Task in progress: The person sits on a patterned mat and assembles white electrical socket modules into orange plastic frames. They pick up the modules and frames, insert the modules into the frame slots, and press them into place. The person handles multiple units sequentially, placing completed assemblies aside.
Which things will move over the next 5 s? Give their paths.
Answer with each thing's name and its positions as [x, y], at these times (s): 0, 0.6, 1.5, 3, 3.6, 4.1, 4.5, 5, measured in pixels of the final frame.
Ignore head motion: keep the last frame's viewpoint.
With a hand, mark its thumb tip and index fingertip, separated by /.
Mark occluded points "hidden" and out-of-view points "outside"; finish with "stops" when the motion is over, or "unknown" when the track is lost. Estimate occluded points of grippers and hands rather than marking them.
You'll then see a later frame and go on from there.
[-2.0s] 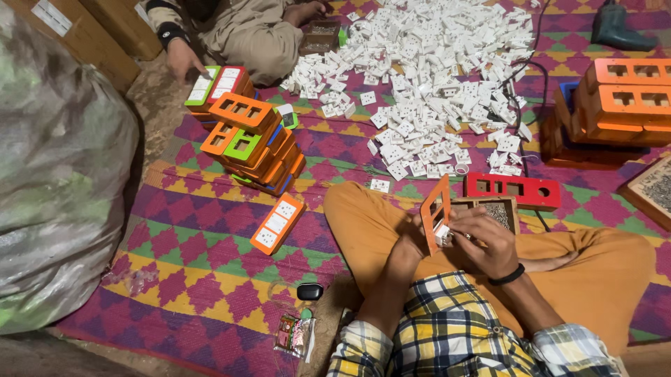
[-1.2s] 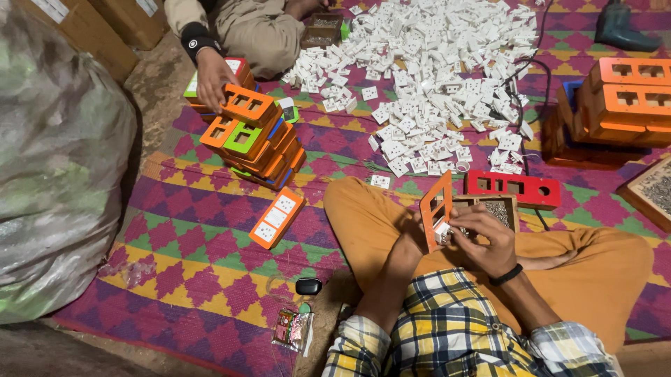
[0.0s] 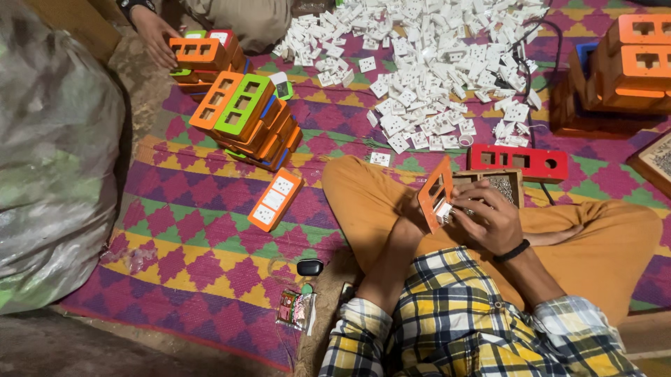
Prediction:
orange three-slot faceplate with white socket: [435, 195] [437, 196] [432, 195] [527, 160] [524, 143] [509, 133] [521, 155] [472, 156]
left hand: [434, 179]/[454, 193] [435, 177]/[459, 190] [426, 179]/[451, 191] [557, 150]/[550, 89] [567, 146]/[556, 97] [551, 140]/[541, 97] [544, 135]/[530, 97] [458, 177]/[460, 172]
right hand: [456, 210]/[459, 201] [461, 206]/[466, 196] [459, 207]/[464, 193] [528, 174]/[524, 171] [525, 156]/[524, 152] [509, 151]/[509, 148] [521, 170]/[523, 164] [491, 172]/[478, 168]

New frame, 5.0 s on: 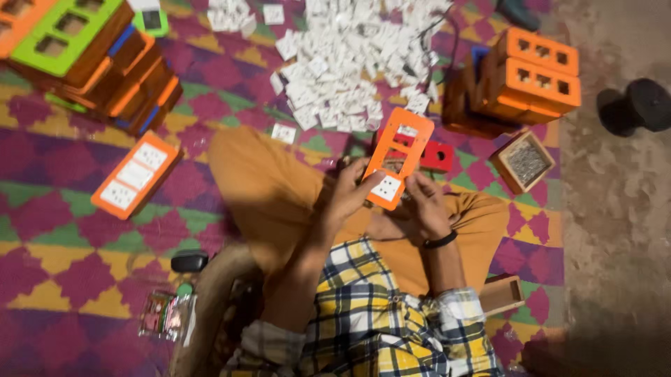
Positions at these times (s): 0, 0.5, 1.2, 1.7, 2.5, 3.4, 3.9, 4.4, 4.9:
orange three-slot faceplate with white socket: [397, 158] [306, 130] [287, 111] [313, 119] [371, 151] [365, 152] [370, 153] [378, 162] [378, 161]
white switch module: hidden hidden hidden [388, 117] [374, 165] [366, 158] [370, 157] [377, 166] [375, 164]
left hand: [380, 177]/[381, 170] [316, 147]/[310, 144] [302, 123]/[285, 111] [320, 136]/[311, 117] [368, 164]/[368, 153] [355, 163]/[361, 146] [360, 162]/[369, 144] [367, 171]/[374, 158] [367, 176]/[375, 157]
right hand: [412, 180]/[400, 171] [372, 138]/[369, 127] [374, 119]/[376, 111] [396, 115]/[385, 113] [380, 170]/[384, 165] [391, 194]/[385, 186] [389, 195]/[388, 190] [389, 160]/[394, 156] [375, 164]/[379, 160]

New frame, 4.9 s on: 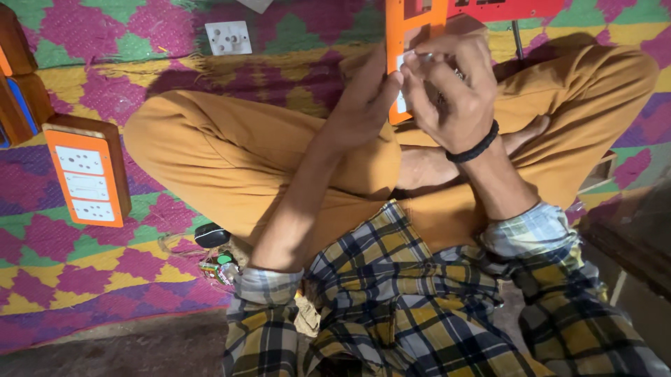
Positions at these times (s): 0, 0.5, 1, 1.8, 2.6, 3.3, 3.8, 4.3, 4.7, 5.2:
orange three-slot faceplate with white socket: [412, 37] [403, 39] [397, 35] [346, 32] [358, 48] [368, 62] [360, 66] [360, 66] [352, 63] [330, 46]
white switch module: [408, 59] [408, 44] [404, 38] [334, 21] [357, 42] [375, 60] [366, 70] [366, 68] [359, 65] [334, 31]
left hand: [398, 77]/[404, 28] [392, 64]/[397, 23] [387, 54]/[395, 15] [324, 19]/[325, 25] unknown
right hand: [408, 70]/[413, 64] [406, 82]/[401, 46] [398, 74]/[395, 49] [443, 67]/[455, 59] [400, 76]/[408, 58] [422, 68]/[438, 61] [417, 69]/[437, 64] [413, 71]/[416, 65] [412, 75]/[429, 63] [419, 90]/[412, 81]

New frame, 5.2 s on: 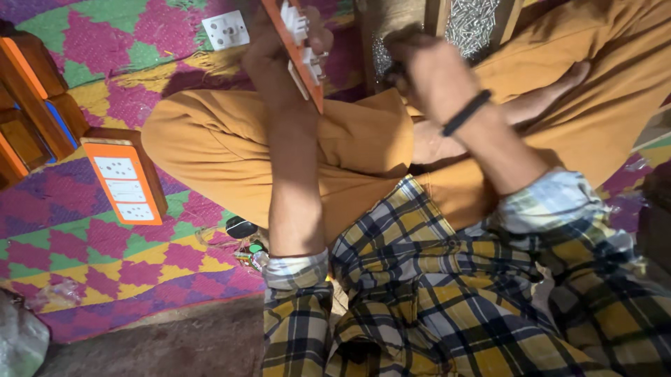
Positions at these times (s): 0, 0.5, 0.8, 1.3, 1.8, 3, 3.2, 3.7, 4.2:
orange three-slot faceplate with white socket: [295, 37] [329, 43] [339, 50] [347, 52] [334, 51] [350, 53] [350, 53] [345, 51] [345, 51]
white switch module: [295, 21] [334, 38] [347, 56] [356, 58] [343, 55] [357, 59] stops
left hand: [288, 28]/outside [320, 30]/[337, 11] [332, 38]/[360, 42] [341, 37]/[372, 5] [330, 44]/[350, 44] [340, 37]/[368, 11] [335, 28]/[371, 10] [334, 35]/[367, 12] [333, 30]/[366, 6]
right hand: [405, 59]/[396, 51] [399, 53]/[398, 49] [384, 51]/[381, 54] [385, 50]/[379, 50] [370, 59]/[381, 45] [389, 54]/[391, 39] [387, 57]/[393, 43] [386, 57]/[387, 58] [383, 54]/[376, 47]

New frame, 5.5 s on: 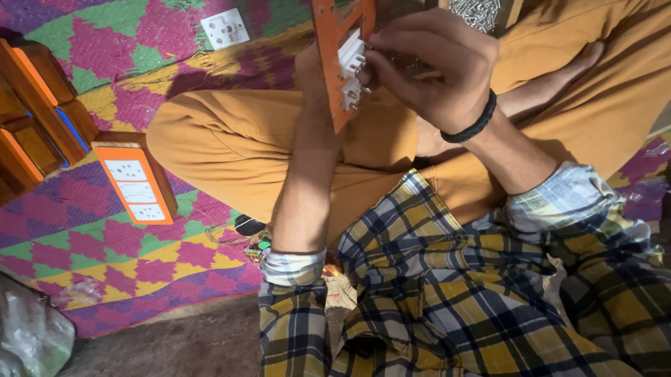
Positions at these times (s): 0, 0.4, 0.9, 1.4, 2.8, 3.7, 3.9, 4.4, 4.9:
orange three-slot faceplate with white socket: [343, 48] [345, 48] [352, 49] [379, 60] [359, 49] [383, 9] [394, 6] [403, 4] outside
white switch module: [351, 52] [353, 53] [359, 55] [370, 64] [357, 49] [388, 16] [397, 8] [403, 11] outside
left hand: [330, 31]/[357, 19] [328, 26]/[361, 18] [339, 37]/[371, 7] [362, 46]/[389, 10] [353, 39]/outside [372, 31]/[363, 5] [383, 31]/[372, 1] [386, 30]/[376, 2] [324, 13]/outside
right hand: [378, 51]/[381, 32] [381, 54]/[381, 40] [381, 58]/[382, 43] [392, 54]/[390, 63] [412, 48]/[411, 41] [411, 23]/[404, 4] [413, 17]/[403, 3] [418, 17]/[418, 17] [475, 15]/[479, 6]

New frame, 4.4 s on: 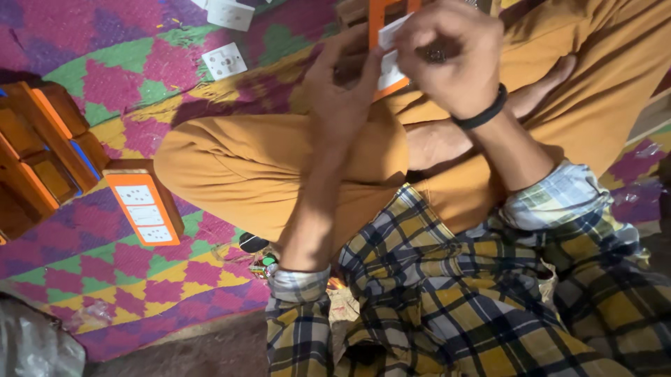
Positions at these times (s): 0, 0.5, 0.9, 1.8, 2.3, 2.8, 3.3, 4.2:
orange three-slot faceplate with white socket: [391, 27] [345, 24] [345, 24] [407, 34] [398, 39] [396, 38] [355, 33] [332, 77]
white switch module: [392, 34] [334, 14] [333, 16] [406, 24] [395, 27] [401, 28] [380, 48] [345, 80]
left hand: [377, 51]/[366, 26] [318, 37]/[305, 10] [313, 35]/[304, 8] [386, 40]/[376, 9] [390, 39]/[382, 18] [380, 44]/[371, 22] [320, 21]/[308, 21] [329, 61]/[346, 36]
right hand: [406, 39]/[406, 39] [458, 35]/[462, 27] [440, 44]/[436, 27] unknown

